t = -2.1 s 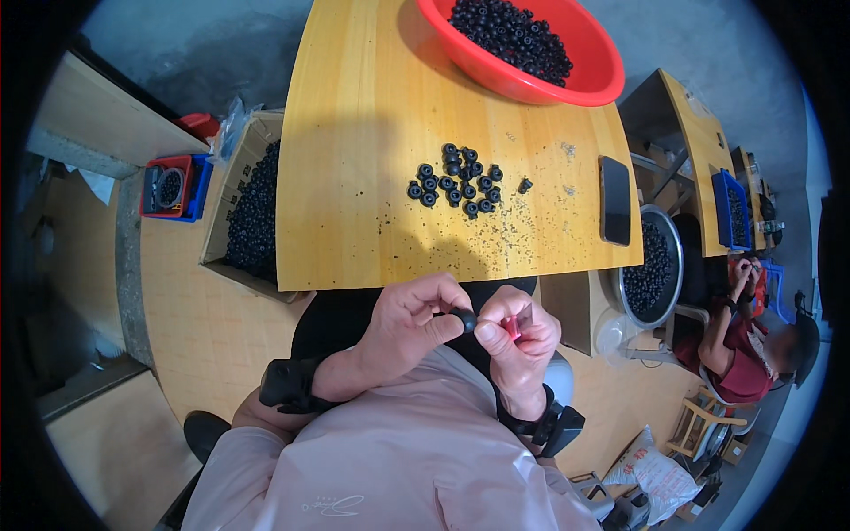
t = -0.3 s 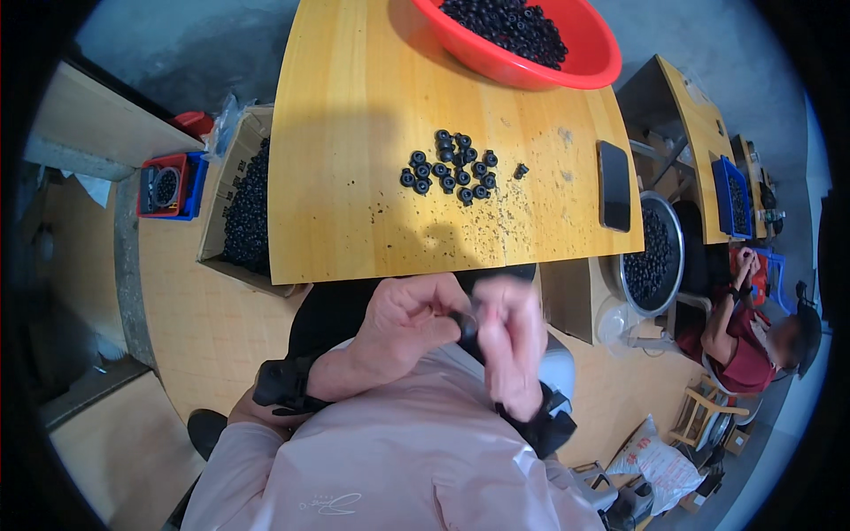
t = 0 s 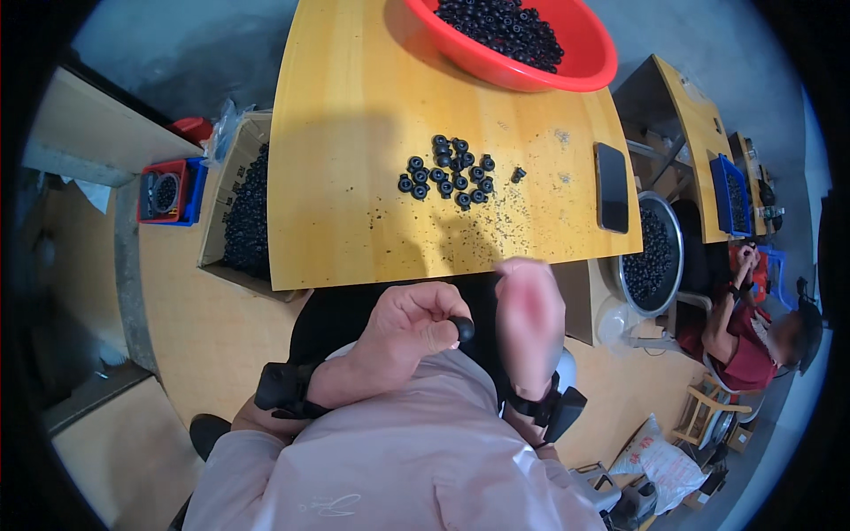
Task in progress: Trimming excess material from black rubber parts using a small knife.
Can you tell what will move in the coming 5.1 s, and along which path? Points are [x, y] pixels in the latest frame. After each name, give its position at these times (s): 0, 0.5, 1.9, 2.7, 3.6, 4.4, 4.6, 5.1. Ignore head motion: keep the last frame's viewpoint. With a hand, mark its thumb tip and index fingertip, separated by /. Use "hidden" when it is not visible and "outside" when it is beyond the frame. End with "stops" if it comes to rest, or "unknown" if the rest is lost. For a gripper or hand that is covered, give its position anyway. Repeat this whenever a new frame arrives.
small knife with pink handle: hidden [511, 329] [533, 331] [496, 351] [487, 289] [528, 332] [531, 342] [546, 343]
black rubber part: [461, 328] [466, 333] [477, 347] [481, 339] [481, 387] [475, 337] [476, 340] [488, 355]
left hand: [457, 329]/[461, 332] [466, 337]/[468, 332] [472, 346]/[478, 340] [475, 343]/[479, 338] [476, 374]/[477, 363] [467, 336]/[476, 342] [470, 344]/[480, 341] [482, 360]/[485, 352]
right hand: [503, 303]/[505, 270] [460, 336]/[470, 325] [483, 349]/[477, 332] [490, 359]/[497, 330] [499, 308]/[496, 293] [520, 351]/[515, 304] [496, 376]/[509, 323] [495, 344]/[496, 345]

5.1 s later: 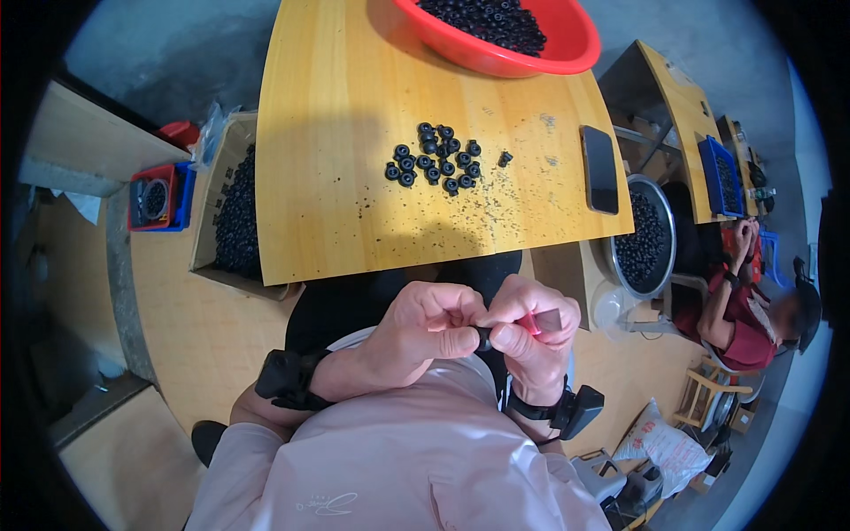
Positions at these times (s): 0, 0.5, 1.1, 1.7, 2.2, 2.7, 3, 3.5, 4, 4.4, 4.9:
small knife with pink handle: [541, 323] [528, 339] [526, 334] [511, 322] [487, 208] [456, 195] [499, 242] [512, 317] [545, 332] [548, 318] [551, 315]
black rubber part: [482, 337] [483, 337] [483, 329] [464, 315] [243, 261] hidden hidden hidden hidden hidden hidden
black rubber part: [450, 186] [450, 186] [450, 186] [450, 186] [446, 184] [451, 209] [455, 231] [469, 319] [493, 335] [496, 322] [494, 314]
left hand: [476, 342]/[479, 336] [466, 335]/[488, 331] [469, 325]/[486, 327] [444, 303]/[463, 316] [229, 266]/[251, 257] [223, 234]/[210, 218] [385, 251]/[390, 223] [465, 326]/[466, 314] [487, 341]/[482, 324] [489, 334]/[481, 318] [485, 324]/[491, 294]
right hand: [489, 326]/[489, 327] [472, 357]/[479, 311] [466, 345]/[487, 310] [462, 330]/[467, 294] [461, 204]/[465, 197] [461, 203]/[461, 184] [446, 250]/[468, 229] [455, 330]/[468, 292] [483, 352]/[494, 320] [491, 329]/[500, 315] [499, 313]/[500, 306]

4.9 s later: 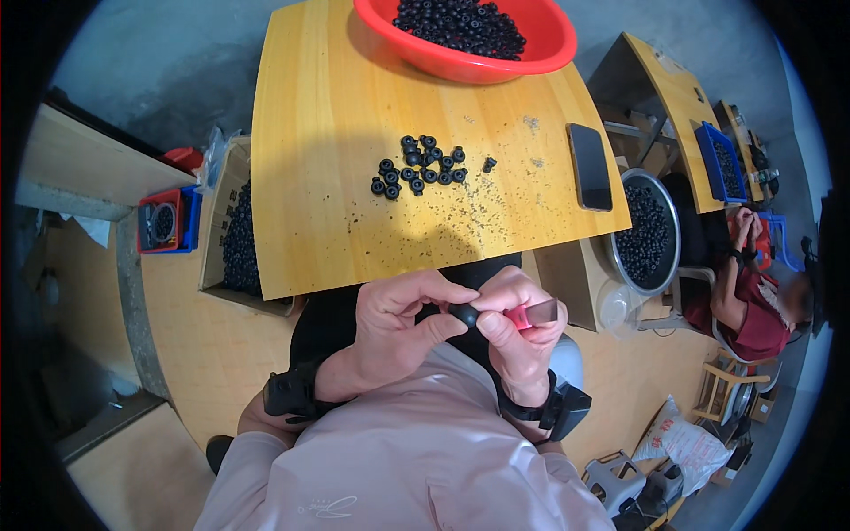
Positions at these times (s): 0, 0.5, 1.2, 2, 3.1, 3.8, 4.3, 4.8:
small knife with pink handle: [531, 315] [523, 319] [482, 343] [534, 239] [469, 272] [429, 189] [485, 274] [497, 305]
black rubber part: [464, 315] [458, 307] [455, 323] [435, 343] [389, 305] hidden hidden hidden
black rubber part: [417, 186] [417, 186] [417, 186] [417, 186] [417, 186] [437, 241] [452, 285] [458, 310]
left hand: [465, 327]/[469, 297] [461, 310]/[461, 304] [467, 329]/[468, 319] [448, 348]/[441, 342] [409, 310]/[418, 309] [227, 253]/[215, 233] [417, 270]/[433, 270] [430, 305]/[446, 295]
right hand: [478, 315]/[479, 308] [524, 325]/[516, 292] [473, 350]/[491, 328] [543, 253]/[543, 245] [434, 271]/[444, 283] [426, 198]/[432, 184] [419, 299]/[434, 261] [429, 324]/[447, 290]

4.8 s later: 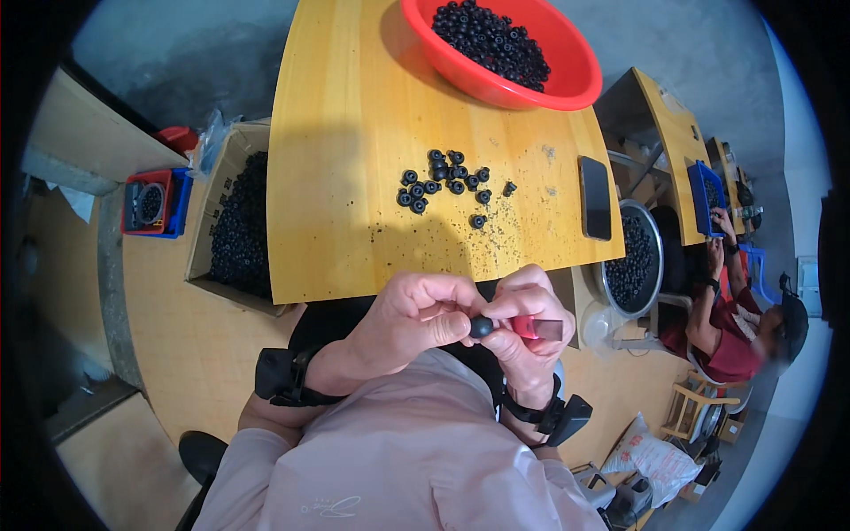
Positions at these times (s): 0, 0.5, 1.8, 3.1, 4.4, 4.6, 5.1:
small knife with pink handle: [535, 328] [528, 333] [516, 321] [521, 324] [534, 325] [532, 323] [520, 332]
black rubber part: [479, 327] [473, 318] [480, 318] [477, 317] [475, 307] [474, 304] [480, 321]
left hand: [472, 324]/[484, 316] [471, 321]/[477, 310] [476, 325]/[477, 307] [475, 326]/[474, 305] [463, 300]/[485, 306] [458, 294]/[484, 306] [480, 325]/[484, 314]
right hand: [472, 343]/[489, 311] [470, 339]/[488, 308] [472, 336]/[483, 294] [476, 321]/[491, 303] [479, 328]/[494, 294] [485, 326]/[496, 292] [467, 341]/[486, 298]

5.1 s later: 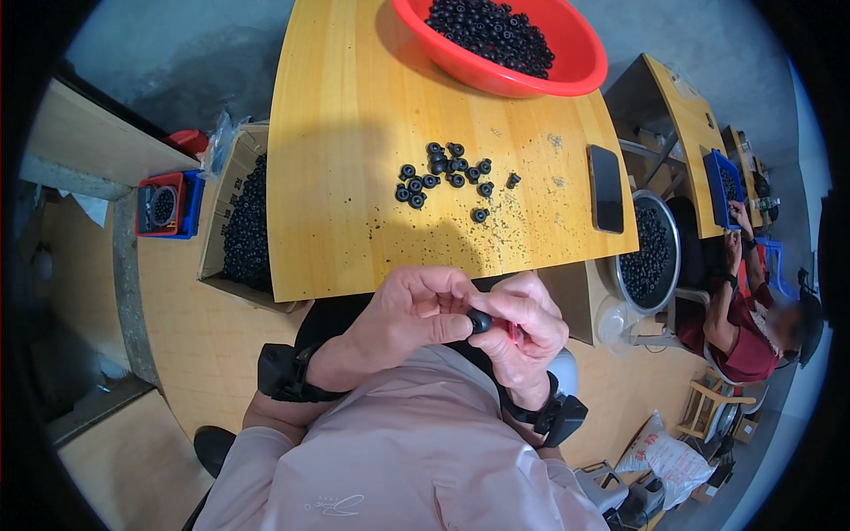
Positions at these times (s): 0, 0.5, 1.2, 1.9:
small knife with pink handle: [515, 333] [522, 366] [525, 324] [566, 381]
black rubber part: [478, 320] [481, 319] [488, 337] [523, 376]
left hand: [471, 326]/[478, 314] [473, 321]/[480, 311] [490, 343]/[495, 326] [523, 388]/[529, 369]
right hand: [459, 341]/[478, 297] [461, 333]/[492, 312] [500, 349]/[507, 288] [534, 386]/[539, 341]

